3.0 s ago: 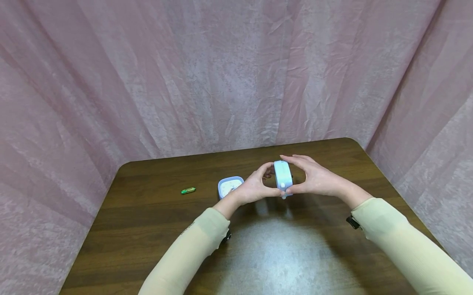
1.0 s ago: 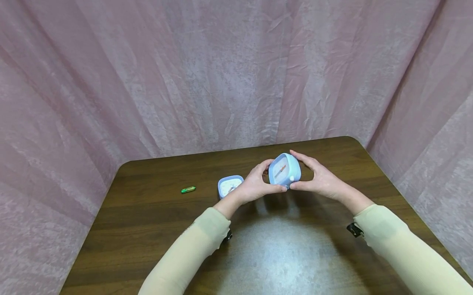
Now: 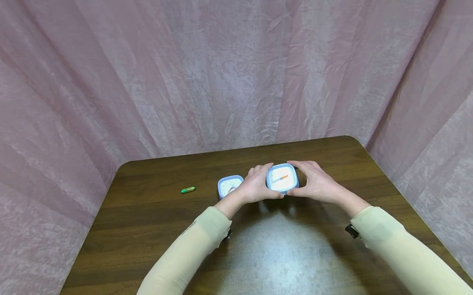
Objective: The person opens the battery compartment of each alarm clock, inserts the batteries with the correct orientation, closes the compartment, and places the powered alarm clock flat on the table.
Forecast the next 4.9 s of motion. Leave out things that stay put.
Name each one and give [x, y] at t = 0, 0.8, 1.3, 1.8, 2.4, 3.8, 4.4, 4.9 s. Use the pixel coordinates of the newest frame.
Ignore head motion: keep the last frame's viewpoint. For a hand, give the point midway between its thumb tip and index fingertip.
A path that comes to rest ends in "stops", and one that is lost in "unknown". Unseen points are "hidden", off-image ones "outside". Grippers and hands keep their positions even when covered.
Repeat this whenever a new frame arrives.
left hand: [275, 178] [278, 182] [278, 182] [277, 182] [278, 181] [278, 177] [261, 176] [235, 178]
right hand: [285, 177] [288, 179] [289, 180] [288, 180] [289, 180] [292, 176] [295, 175] [282, 176]

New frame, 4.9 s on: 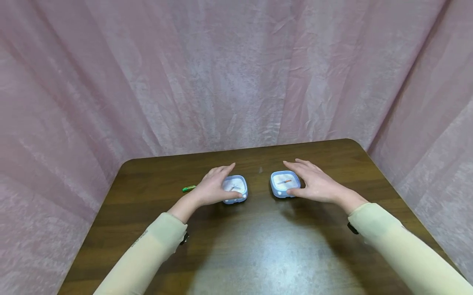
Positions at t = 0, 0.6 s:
left hand: [236, 178] [220, 182]
right hand: [283, 176] [258, 177]

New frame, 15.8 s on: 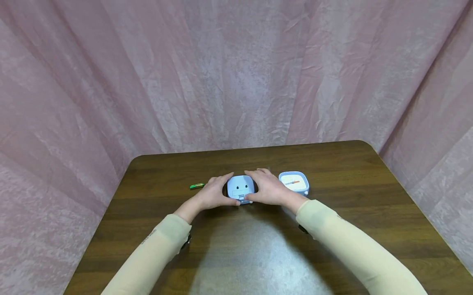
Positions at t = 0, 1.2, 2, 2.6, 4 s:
right hand: [242, 184] [238, 194] stops

